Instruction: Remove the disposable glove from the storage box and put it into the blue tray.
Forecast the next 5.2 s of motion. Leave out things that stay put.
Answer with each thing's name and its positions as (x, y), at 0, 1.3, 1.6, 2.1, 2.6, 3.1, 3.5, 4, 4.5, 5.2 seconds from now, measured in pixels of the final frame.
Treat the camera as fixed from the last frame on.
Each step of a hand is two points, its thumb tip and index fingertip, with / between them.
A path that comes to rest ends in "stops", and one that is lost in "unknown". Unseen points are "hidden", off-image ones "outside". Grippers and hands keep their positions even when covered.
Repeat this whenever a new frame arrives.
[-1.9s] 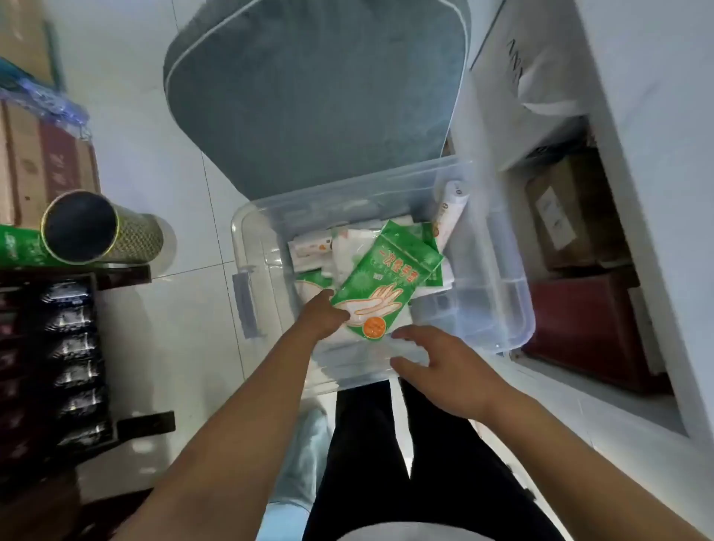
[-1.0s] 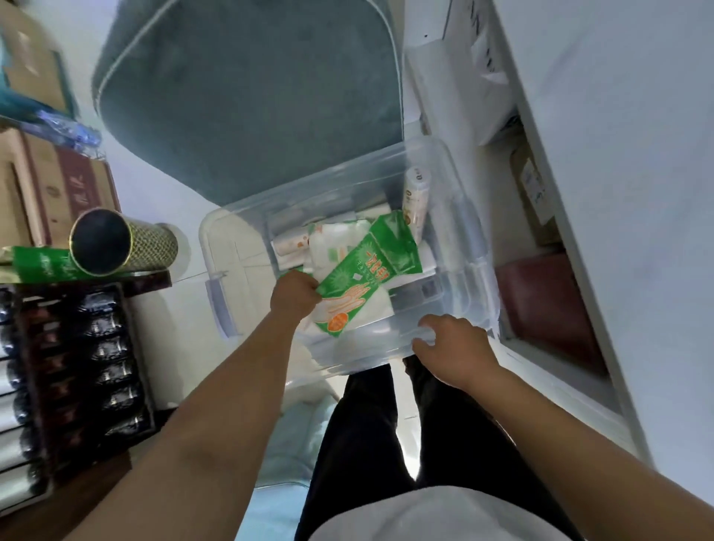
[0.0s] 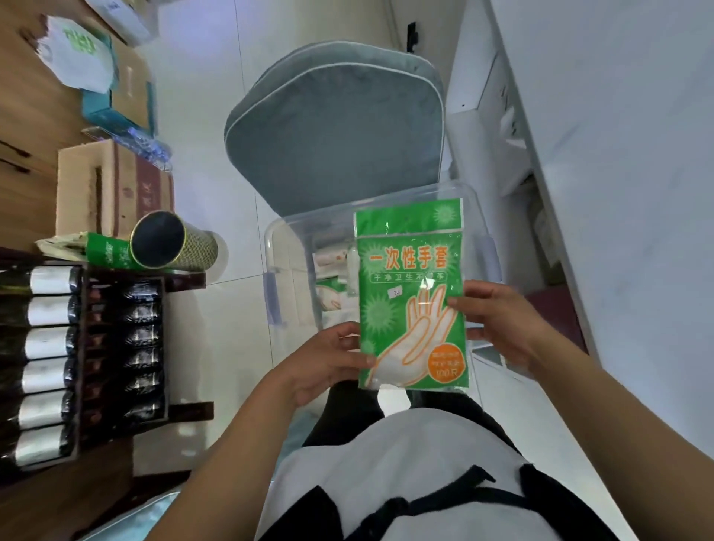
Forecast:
green disposable glove pack: (412, 296) (438, 354) (434, 350) (394, 284) (410, 325) (493, 399) outside outside outside hidden
second green disposable glove pack: (370, 262) (370, 262) (397, 266) (364, 260) (379, 269) hidden hidden hidden hidden hidden
left hand: (375, 365)/(378, 337) (368, 293)/(398, 272) (367, 276)/(382, 270) (331, 280)/(344, 255) (333, 325)/(363, 285) (422, 412)/(448, 361) outside outside outside unknown
right hand: (449, 303)/(438, 296) (454, 373)/(455, 365) (445, 364)/(446, 356) (412, 314)/(414, 298) (457, 334)/(446, 313) (550, 436)/(550, 416) outside outside outside unknown

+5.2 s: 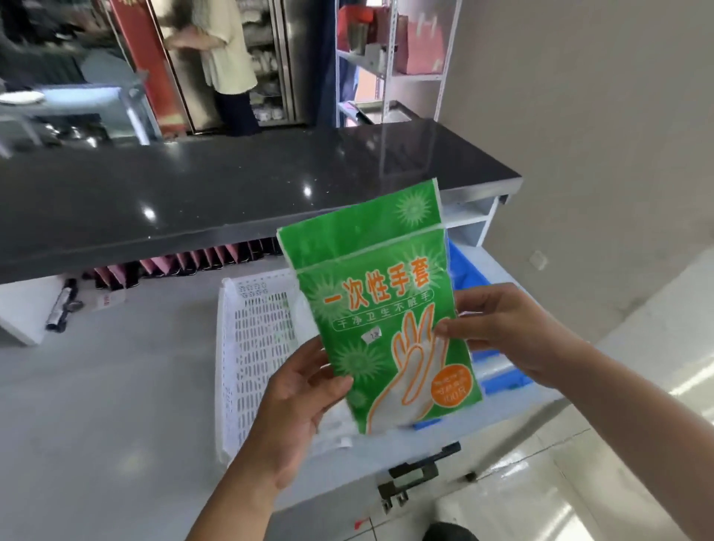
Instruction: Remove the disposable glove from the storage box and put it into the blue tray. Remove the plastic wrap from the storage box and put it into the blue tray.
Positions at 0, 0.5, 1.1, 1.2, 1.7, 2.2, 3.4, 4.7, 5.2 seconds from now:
green disposable glove pack: (383, 310) (462, 226) (441, 214) (438, 213) (412, 236) (399, 252) (407, 254) (408, 247) (408, 247)
second green disposable glove pack: hidden (412, 184) (397, 193) (395, 194) hidden hidden hidden (399, 231) (399, 231)
left hand: (356, 376)/(348, 332) (417, 292)/(408, 273) (439, 271)/(409, 264) (429, 266)/(399, 266) (435, 272)/(407, 270) (437, 273)/(413, 280) (361, 251)/(356, 263) (432, 286)/(410, 274) (380, 409)/(336, 383)
right hand: (437, 326)/(424, 311) (485, 210)/(476, 203) (467, 191)/(452, 196) (464, 189)/(451, 192) (427, 208)/(415, 208) (420, 232)/(404, 228) (442, 238)/(441, 236) (438, 285)/(432, 271) (397, 373)/(377, 340)

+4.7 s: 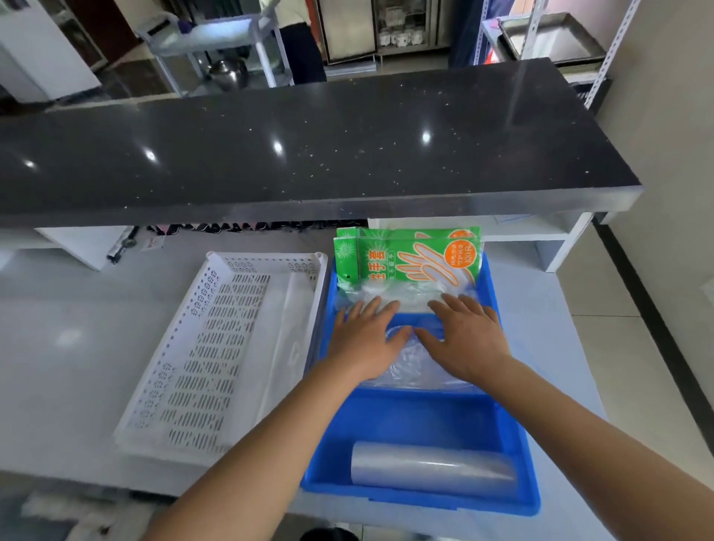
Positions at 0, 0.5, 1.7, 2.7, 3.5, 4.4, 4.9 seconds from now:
second plastic wrap roll: hidden (71, 505) (71, 505) (71, 505) (71, 505) (61, 497) outside
left hand: (408, 326)/(397, 298) (210, 481)/(194, 425) outside outside outside outside outside
right hand: (416, 327)/(430, 301) (247, 448)/(264, 390) outside outside outside (43, 529)/(55, 520) outside

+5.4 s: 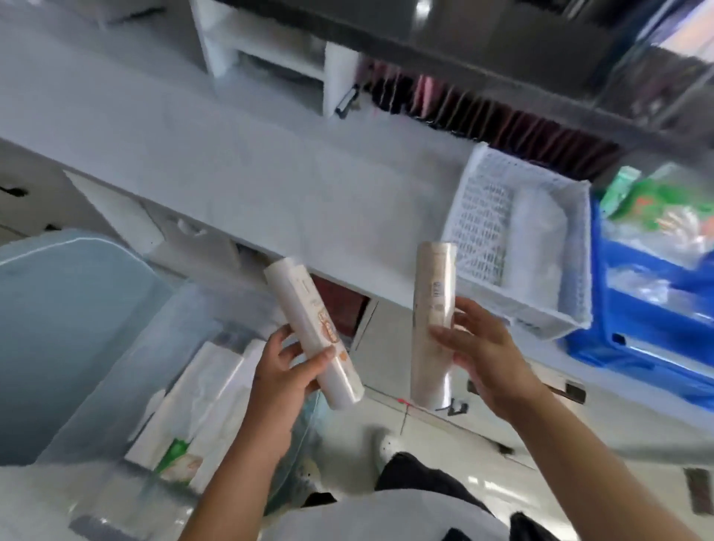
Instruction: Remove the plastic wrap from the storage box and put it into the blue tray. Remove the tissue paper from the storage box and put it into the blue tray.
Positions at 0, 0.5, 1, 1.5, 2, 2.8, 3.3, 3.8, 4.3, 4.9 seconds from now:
plastic wrap roll: (315, 332) (602, 297) (668, 273) (658, 244) outside (713, 347) (705, 346) stops
second plastic wrap roll: (434, 325) outside outside (668, 334) (705, 340) hidden hidden hidden hidden hidden
left hand: (331, 355)/(302, 323) (626, 333)/(574, 283) (688, 312)/(646, 262) (666, 276)/(643, 233) outside/(709, 242) (689, 351)/(713, 327) outside (528, 429)/(487, 365) (307, 507)/(234, 478) (223, 471)/(169, 482)
right hand: (428, 334)/(429, 301) outside outside/(712, 304) (689, 353)/(665, 320) outside outside outside (592, 411)/(570, 359) (360, 449)/(339, 401) (204, 355)/(202, 341)

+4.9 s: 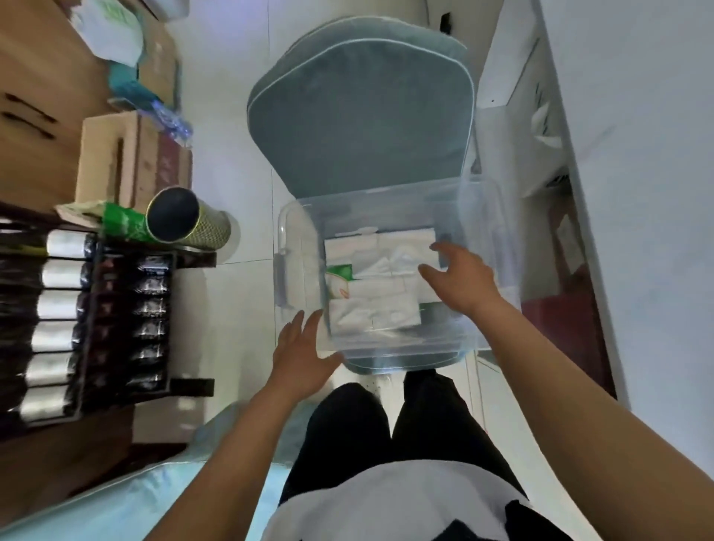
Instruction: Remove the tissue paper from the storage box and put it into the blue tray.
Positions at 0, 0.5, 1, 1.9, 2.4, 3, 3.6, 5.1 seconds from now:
banded white tissue bundle: (388, 263) (388, 263) (388, 263) (453, 264) (454, 289) (469, 366) outside outside
second banded white tissue bundle: (374, 313) (374, 313) (374, 313) (386, 314) (374, 286) (351, 312) outside outside
left hand: (343, 350)/(319, 309) (360, 318)/(360, 292) (361, 311)/(365, 295) (370, 302)/(384, 302) (358, 291)/(363, 279) (345, 314)/(353, 297) outside unknown
right hand: (420, 267)/(432, 249) (413, 297)/(419, 274) (388, 268)/(387, 243) (452, 262)/(458, 254) (461, 290)/(462, 272) (491, 382)/(498, 359) outside unknown

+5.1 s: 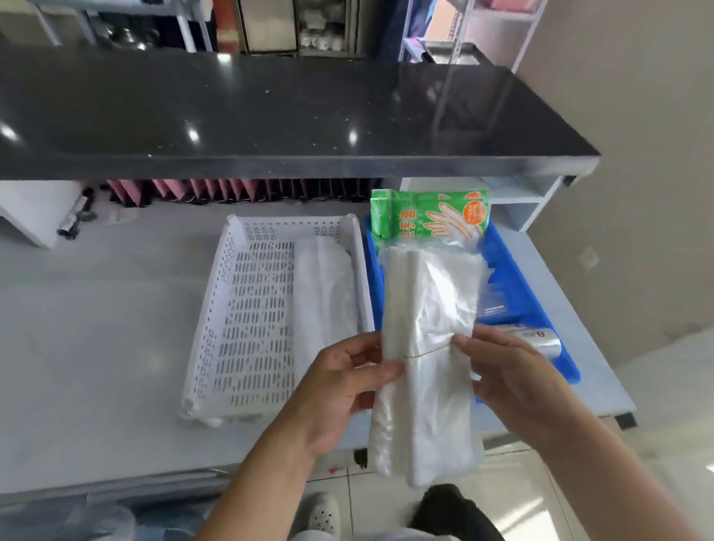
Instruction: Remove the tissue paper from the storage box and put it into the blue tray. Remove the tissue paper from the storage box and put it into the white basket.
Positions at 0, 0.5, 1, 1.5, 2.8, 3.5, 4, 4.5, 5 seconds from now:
banded white tissue bundle: (433, 359) (583, 268) (678, 228) (660, 216) (507, 219) (500, 254) (490, 265) (508, 261) (508, 261)
second banded white tissue bundle: (386, 407) (457, 360) (469, 286) (478, 223) hidden hidden hidden hidden hidden
left hand: (402, 364)/(406, 337) (492, 305)/(487, 289) (529, 283)/(502, 264) (502, 281)/(492, 249) (498, 303)/(455, 295) (441, 275)/(436, 258) (409, 268)/(412, 259) (422, 274)/(412, 249) (423, 390)/(372, 347)
right hand: (454, 342)/(434, 331) (522, 287)/(488, 284) (534, 267)/(519, 262) (532, 262)/(511, 250) (483, 232)/(461, 219) (470, 268)/(460, 249) (479, 264)/(470, 259) (483, 277)/(471, 246) (441, 343)/(420, 309)

